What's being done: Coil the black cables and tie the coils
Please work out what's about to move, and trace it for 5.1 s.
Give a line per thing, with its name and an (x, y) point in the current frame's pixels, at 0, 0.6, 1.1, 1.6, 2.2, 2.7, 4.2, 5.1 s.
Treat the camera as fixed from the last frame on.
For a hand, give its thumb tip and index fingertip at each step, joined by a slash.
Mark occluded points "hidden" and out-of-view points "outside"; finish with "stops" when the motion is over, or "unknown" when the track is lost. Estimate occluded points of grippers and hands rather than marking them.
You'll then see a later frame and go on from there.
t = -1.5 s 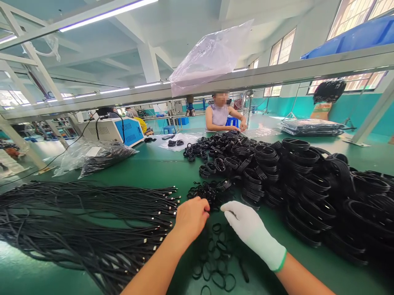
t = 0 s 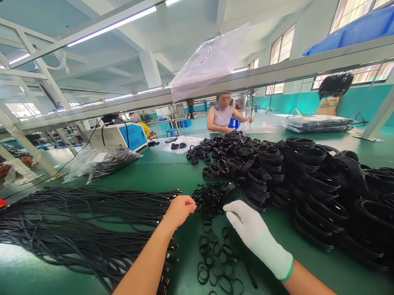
small black elastic band: (198, 206) (216, 217) hidden hidden hidden hidden hidden hidden
small black elastic band: hidden hidden hidden (209, 198) (216, 213) (220, 216) hidden hidden
left hand: (185, 205)/(182, 205) (200, 215)/(200, 218) (180, 220)/(182, 222) (192, 205)/(198, 206) (202, 210)/(200, 213) (201, 215)/(201, 212) (186, 224)/(190, 227) (200, 209)/(200, 210)
right hand: (218, 213)/(212, 213) (208, 219)/(205, 210) (217, 216)/(209, 211) (219, 212)/(210, 209) (210, 217)/(206, 213) (207, 216)/(211, 225) (216, 219)/(212, 223) (210, 217)/(205, 210)

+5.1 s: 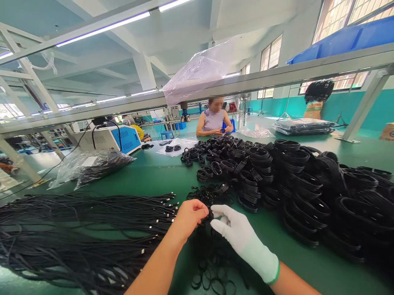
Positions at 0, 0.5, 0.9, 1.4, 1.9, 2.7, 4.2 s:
small black elastic band: (210, 215) (216, 217) (212, 220) (214, 223) (206, 223) (212, 225) hidden
left hand: (194, 211)/(194, 213) (181, 208)/(180, 212) (187, 221)/(192, 223) (191, 224)/(198, 229) (189, 219)/(189, 225) (196, 220)/(194, 225) (164, 230)/(176, 227)
right hand: (203, 219)/(199, 213) (206, 212)/(202, 215) (203, 217)/(200, 218) (203, 218)/(200, 214) (201, 224)/(201, 218) (198, 224)/(202, 225) (190, 240)/(182, 243)

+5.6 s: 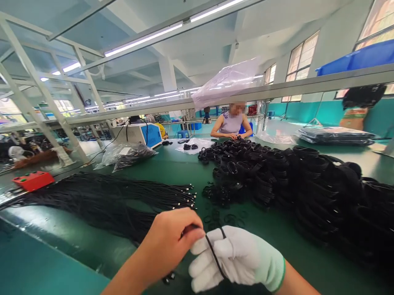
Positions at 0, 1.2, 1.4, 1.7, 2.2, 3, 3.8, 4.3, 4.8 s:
black cable: (213, 252) (213, 254) (222, 245) (214, 258) (221, 244) (213, 266) (213, 255) (214, 267) (214, 260)
left hand: (185, 234)/(185, 243) (194, 231)/(190, 238) (182, 239)/(186, 248) (201, 266)/(190, 268) (182, 232)/(185, 243) (188, 243)/(188, 252) (198, 253)/(189, 260) (193, 250)/(190, 256) (192, 263)/(196, 252)
right hand: (206, 244)/(186, 248) (206, 266)/(182, 258) (207, 228)/(197, 223) (193, 243)/(184, 245) (207, 226)/(196, 219) (196, 252)/(186, 244) (192, 253)/(187, 244) (196, 268)/(185, 274) (201, 284)/(188, 294)

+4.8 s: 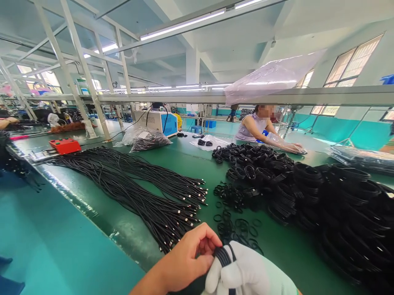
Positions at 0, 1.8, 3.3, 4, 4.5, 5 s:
black cable: (225, 262) (225, 269) (225, 265) (243, 249) (242, 238) (251, 239)
small black elastic band: hidden hidden hidden hidden (221, 231) (226, 237)
left hand: (200, 259)/(205, 249) (203, 251)/(217, 258) (200, 247)/(210, 247) (188, 211)/(191, 214) (204, 224)/(205, 229) (206, 229)/(203, 239)
right hand: (211, 282)/(195, 288) (213, 260)/(198, 244) (202, 266)/(192, 265) (223, 236)/(213, 233) (216, 230)/(215, 221) (240, 251)/(220, 238)

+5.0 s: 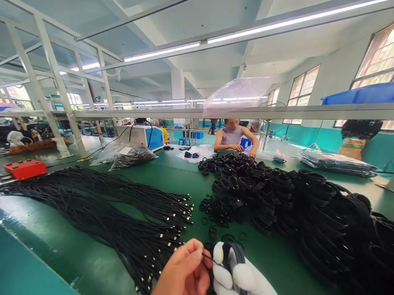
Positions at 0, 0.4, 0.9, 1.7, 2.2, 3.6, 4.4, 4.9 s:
black cable: (234, 257) (228, 267) (218, 272) (234, 269) (225, 281) (212, 268) (296, 172) hidden
small black elastic band: (211, 259) outside (213, 287) (217, 259) hidden hidden hidden hidden
left hand: (190, 252)/(188, 265) outside outside/(210, 257) (200, 251)/(201, 246) (192, 257)/(213, 255) (185, 252)/(203, 250) unknown
right hand: (223, 274)/(205, 260) (208, 291)/(205, 276) outside/(194, 237) (222, 290)/(205, 253) (209, 258)/(196, 281) (196, 285)/(186, 258) (271, 172)/(272, 161) (242, 144)/(238, 144)

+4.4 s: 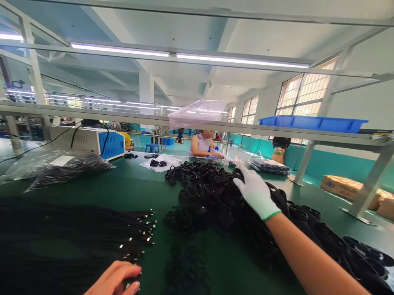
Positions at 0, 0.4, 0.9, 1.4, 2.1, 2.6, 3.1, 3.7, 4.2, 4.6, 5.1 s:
black cable: hidden hidden (112, 226) (142, 217) outside (184, 277) (187, 268) outside (183, 277) (176, 294) (177, 286)
right hand: (222, 177)/(223, 168) (200, 154)/(198, 154) unknown

